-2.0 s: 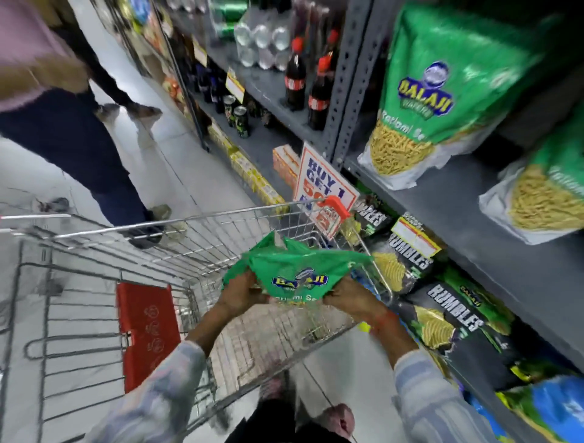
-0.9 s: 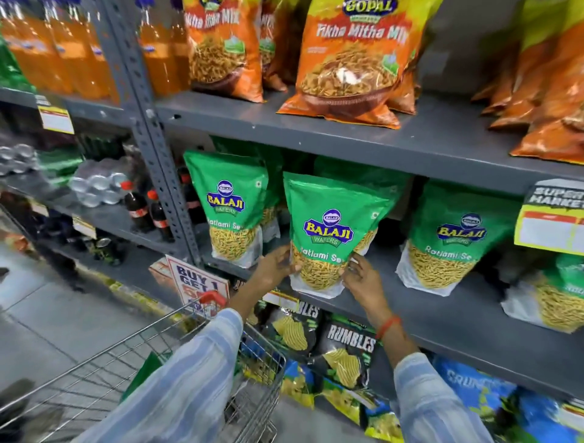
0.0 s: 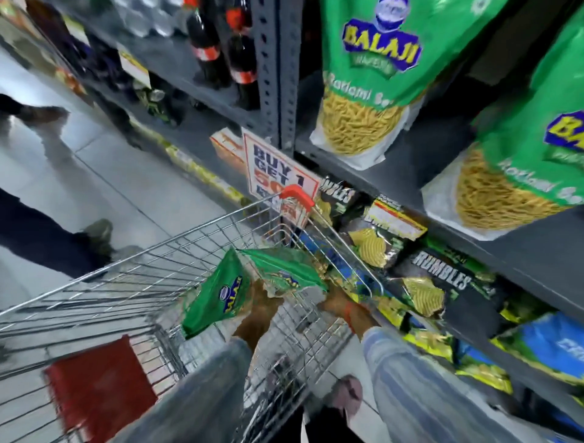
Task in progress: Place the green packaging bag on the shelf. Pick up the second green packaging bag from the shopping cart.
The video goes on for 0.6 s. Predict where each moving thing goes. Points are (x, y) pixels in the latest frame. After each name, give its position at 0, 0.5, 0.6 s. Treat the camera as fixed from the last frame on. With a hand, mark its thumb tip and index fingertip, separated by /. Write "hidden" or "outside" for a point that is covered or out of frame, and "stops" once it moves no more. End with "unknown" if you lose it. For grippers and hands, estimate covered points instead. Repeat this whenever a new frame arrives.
left hand: (284, 298)/(268, 282) (278, 286)/(276, 273) (280, 287)/(278, 269)
right hand: (321, 309)/(318, 290) (304, 295)/(310, 287) (300, 291)/(306, 286)

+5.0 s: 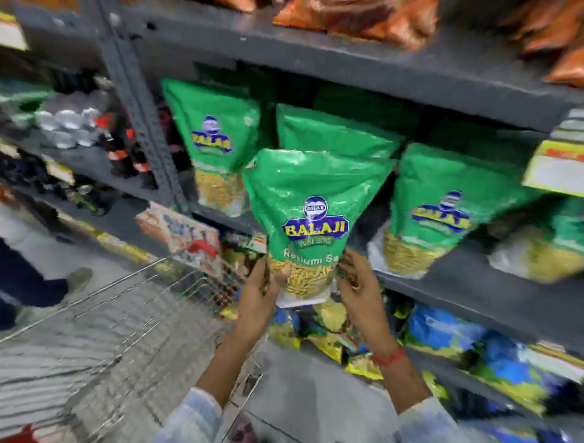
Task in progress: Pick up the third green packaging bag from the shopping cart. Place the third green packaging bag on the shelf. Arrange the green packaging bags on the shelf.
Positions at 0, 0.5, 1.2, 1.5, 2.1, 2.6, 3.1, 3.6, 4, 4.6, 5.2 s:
green Balaji snack bag: (312, 224) (511, 270) outside outside outside outside outside (582, 260) outside outside outside
left hand: (289, 270)/(289, 255) (466, 303)/(457, 282) (529, 289)/(525, 276) (574, 298)/(525, 242) outside outside outside (575, 304)/(523, 271) (566, 321)/(528, 281) (570, 324)/(523, 269) (435, 252)/(374, 211)
right hand: (336, 276)/(336, 249) (516, 321)/(512, 292) outside outside outside outside outside outside/(582, 282) outside outside (501, 266)/(519, 238)

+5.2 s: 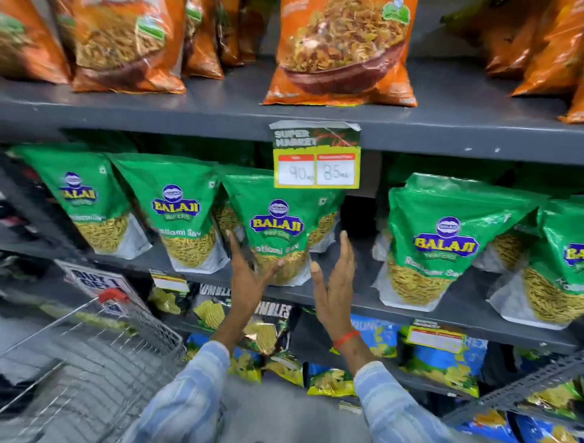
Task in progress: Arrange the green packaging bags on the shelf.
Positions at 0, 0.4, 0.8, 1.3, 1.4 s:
green Balaji snack bag: (276, 227) (288, 229) (307, 231) (305, 227) (305, 224)
left hand: (284, 257)/(233, 230) (275, 275)/(266, 249) (289, 275)/(282, 250) (292, 275)/(278, 244) (293, 275)/(279, 243)
right hand: (315, 259)/(344, 230) (282, 256)/(296, 248) (303, 258)/(310, 248) (306, 256)/(313, 248) (306, 255)/(313, 245)

